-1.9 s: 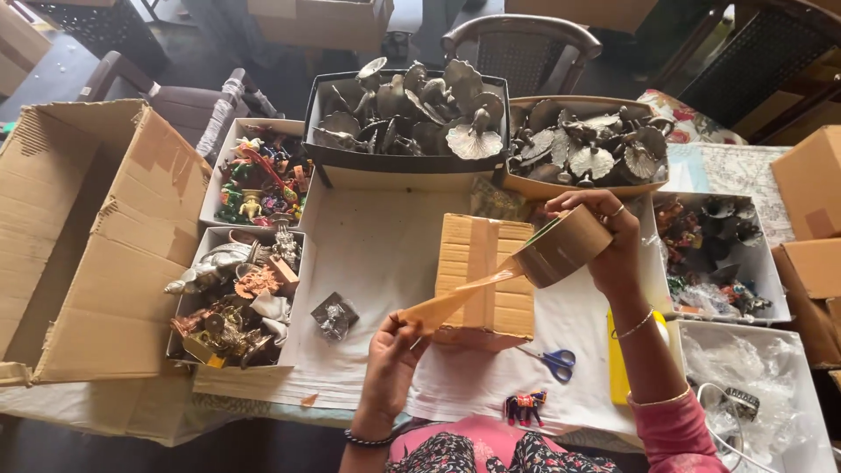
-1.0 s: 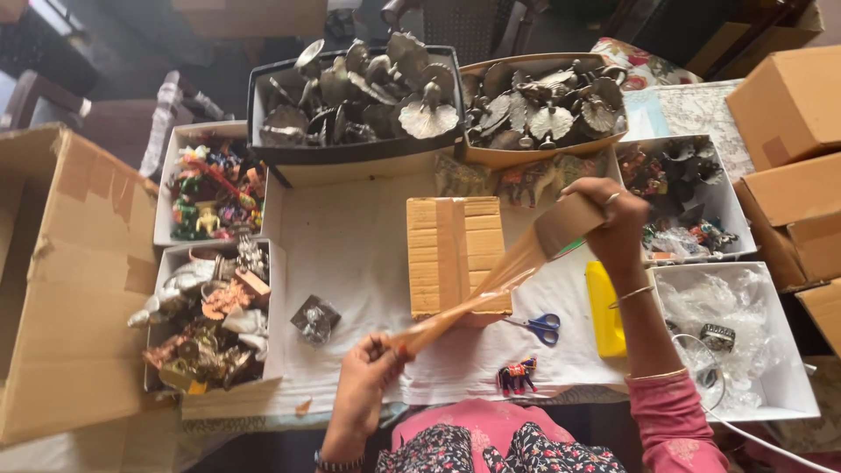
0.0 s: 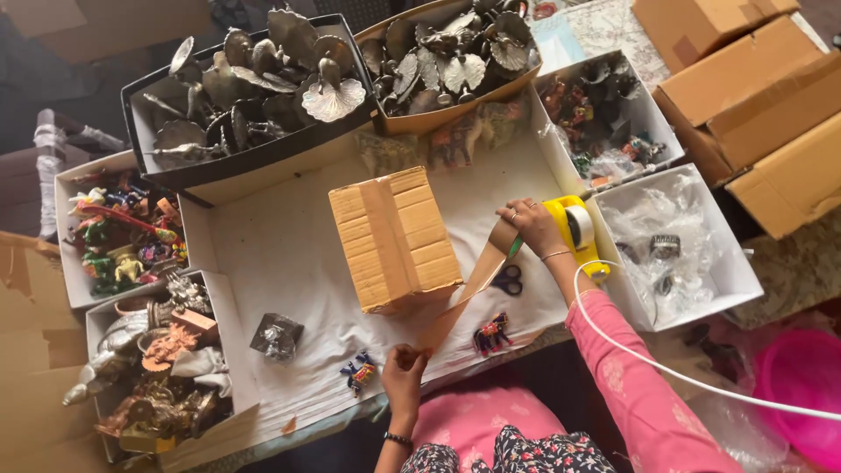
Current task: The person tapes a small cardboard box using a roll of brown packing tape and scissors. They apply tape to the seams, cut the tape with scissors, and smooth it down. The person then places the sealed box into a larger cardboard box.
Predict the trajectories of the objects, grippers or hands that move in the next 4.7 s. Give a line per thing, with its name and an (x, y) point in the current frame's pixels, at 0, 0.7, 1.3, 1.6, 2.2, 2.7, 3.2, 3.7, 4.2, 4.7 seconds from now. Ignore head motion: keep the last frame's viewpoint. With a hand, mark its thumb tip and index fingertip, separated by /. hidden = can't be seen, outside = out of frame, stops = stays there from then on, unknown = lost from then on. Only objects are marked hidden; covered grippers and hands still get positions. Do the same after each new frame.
brown packing tape roll: (507, 236) (526, 252) stops
blue-handled scissors: (505, 280) (505, 280) (529, 306) (557, 327) (521, 325) stops
strip of brown tape: (447, 318) (466, 318) (466, 321) (464, 323) (457, 332) (456, 336) (457, 337) (453, 339) (452, 338) (452, 347)
left hand: (425, 353)/(414, 354) (436, 368)/(433, 365) (437, 371)/(434, 367) (434, 367)/(431, 365) (427, 370)/(424, 368) (425, 368)/(423, 366) (424, 371)/(422, 368) (423, 370)/(421, 368) (422, 371)/(420, 368) (418, 381)/(416, 380)
right hand: (512, 223)/(498, 213) (539, 274)/(544, 257) (553, 301)/(551, 289) (575, 326)/(570, 311) (536, 331)/(525, 334) (535, 334)/(520, 333) (525, 329)/(515, 335) (527, 330)/(512, 331) (524, 334)/(507, 329) (526, 342)/(514, 339)

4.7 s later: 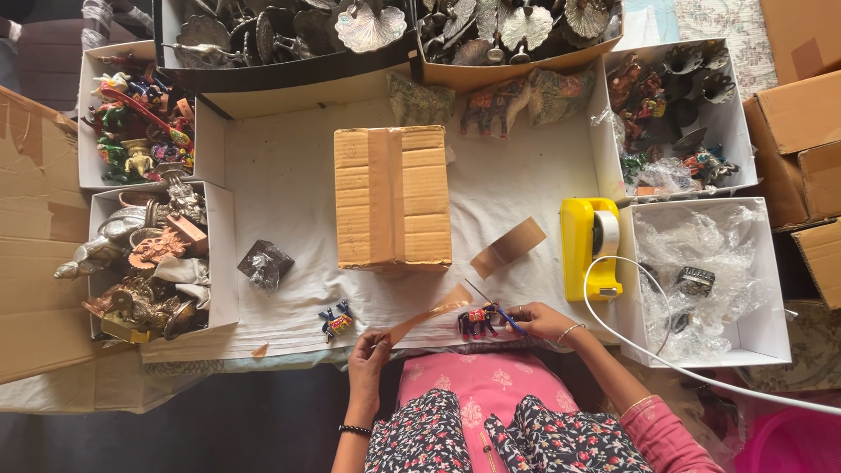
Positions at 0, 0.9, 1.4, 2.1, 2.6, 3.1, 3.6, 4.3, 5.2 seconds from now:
brown packing tape roll: (513, 246) (513, 246) (513, 246) (513, 246) (513, 246) (513, 246) (525, 232) (562, 264) (532, 214)
blue-handled scissors: (501, 311) (519, 304) (529, 300) stops
left hand: (386, 338)/(386, 336) (390, 342)/(402, 334) (456, 285)/(462, 272) (447, 297)/(508, 244) (478, 316)/(499, 229) (490, 274)/(484, 253) (506, 252)/(500, 247) (526, 291)/(524, 275) (421, 265)/(415, 223)
right hand: (507, 329)/(496, 322) (492, 325)/(482, 289) (463, 338)/(455, 322) (483, 327)/(483, 256) (513, 363)/(487, 305) (593, 410)/(602, 408) unknown

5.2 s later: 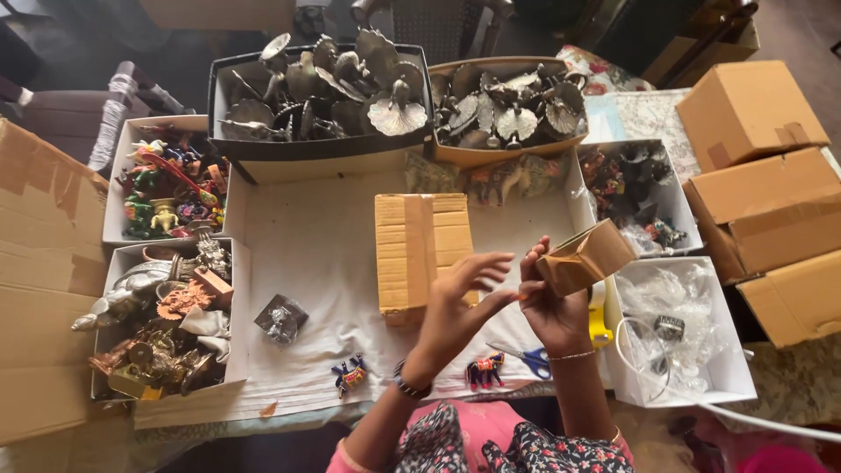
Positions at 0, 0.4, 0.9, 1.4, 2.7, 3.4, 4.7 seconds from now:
brown packing tape roll: (586, 258) (576, 250) (515, 257) (420, 272) (435, 253) (287, 340) (277, 335)
left hand: (514, 295)/(507, 259) (506, 266)/(507, 261) (438, 262)/(430, 260) (347, 252)/(344, 238) (327, 299)/(333, 297) (380, 277)/(382, 272) (385, 275)/(371, 302)
right hand: (562, 255)/(548, 239) (576, 255)/(570, 240) (544, 249)/(542, 225) (479, 256)/(479, 232) (487, 219)/(470, 193) (378, 244)/(347, 229) (368, 242)/(345, 229)

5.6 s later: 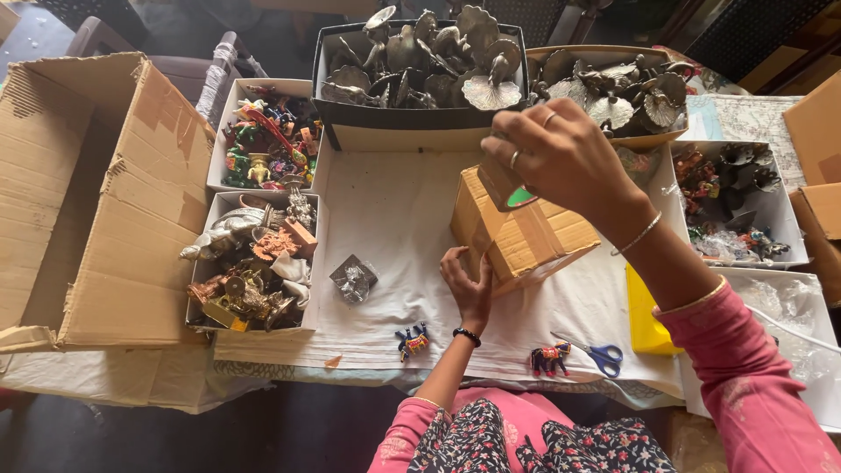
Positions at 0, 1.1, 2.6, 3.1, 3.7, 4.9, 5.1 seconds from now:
brown packing tape roll: (510, 181) (501, 181) (498, 176) (505, 175) (512, 171) (564, 145) (585, 146)
small cardboard box: (523, 227) (523, 227) (523, 227) (523, 227) (519, 219) (526, 198) (530, 196)
left hand: (487, 258)/(466, 248) (465, 253)/(472, 256) (470, 245)/(474, 247) (474, 241)/(463, 245) (483, 263)/(464, 240) (513, 229)/(469, 199) (513, 229)/(472, 199)
right hand: (502, 155)/(492, 143) (491, 147)/(486, 139) (494, 147)/(480, 138) (506, 155)/(486, 141) (512, 149)/(495, 136) (568, 128)/(542, 109) (590, 133)/(567, 112)

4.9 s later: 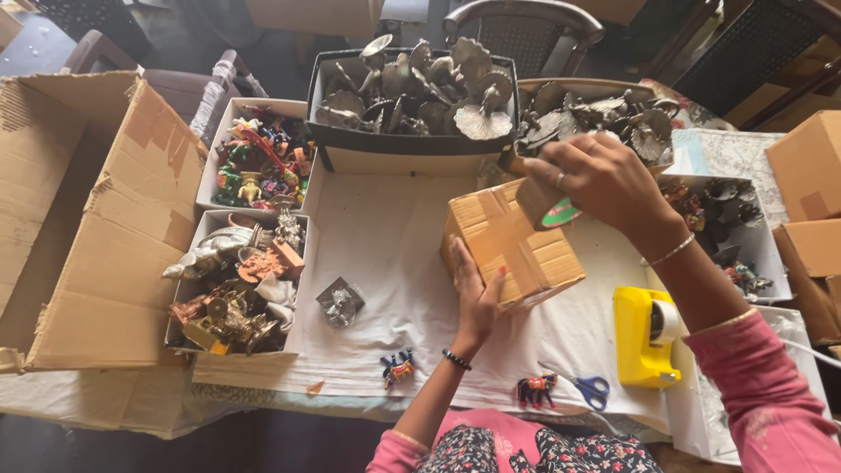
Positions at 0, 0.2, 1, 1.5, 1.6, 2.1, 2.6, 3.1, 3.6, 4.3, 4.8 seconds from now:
brown packing tape roll: (549, 201) (570, 200) (611, 202) (638, 184) (644, 197) (572, 244) (587, 219) (587, 219) (587, 219) (510, 328) (509, 333)
small cardboard box: (513, 244) (517, 243) (547, 235) (549, 231) (550, 231) (563, 225) (537, 242) (519, 245) (517, 234) (518, 242) (518, 242)
left hand: (500, 271)/(457, 238) (500, 270)/(460, 238) (514, 264)/(481, 230) (545, 265)/(501, 228) (545, 265)/(502, 228) (552, 280)/(497, 246) (533, 304)/(490, 278) (476, 266)/(472, 251) (457, 186)/(467, 189) (514, 335)/(493, 316) (513, 337)/(495, 306)
right hand: (553, 182)/(529, 163) (576, 185)/(554, 164) (614, 192)/(615, 166) (656, 182)/(658, 161) (665, 189)/(669, 173) (580, 252)/(588, 242) (588, 167)/(566, 161) (592, 202)/(563, 207) (581, 297)/(575, 260) (520, 345)/(514, 338) (520, 344)/(514, 341)

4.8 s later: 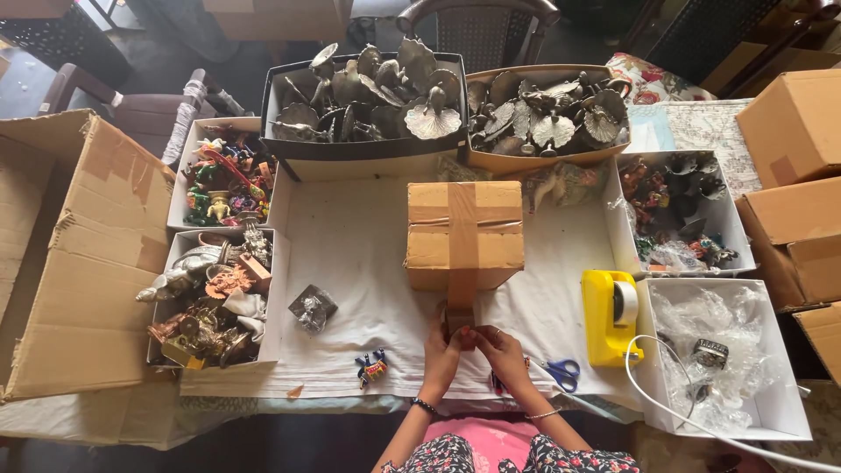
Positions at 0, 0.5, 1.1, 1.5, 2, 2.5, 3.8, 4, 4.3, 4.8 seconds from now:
brown packing tape roll: (460, 326) (458, 327) (468, 349) (460, 352) (459, 350) (458, 351) (458, 324) stops
blue-handled scissors: (557, 372) (561, 376) (558, 373) (536, 336) (511, 313) (506, 315) (505, 305) (503, 305) (508, 312) (502, 312)
left hand: (462, 329)/(445, 300) (462, 313)/(456, 298) (472, 326)/(470, 312) (468, 322)/(469, 320) (470, 322)/(469, 318) (470, 323)/(470, 318) (457, 302)/(456, 292) stops
right hand: (474, 335)/(470, 333) (568, 380)/(564, 358) (569, 387)/(559, 381) (539, 352)/(535, 340) (517, 337)/(510, 305) (513, 337)/(504, 310) (513, 326)/(504, 302) (512, 325)/(505, 303) (521, 326)/(513, 310) (510, 334)/(506, 302)

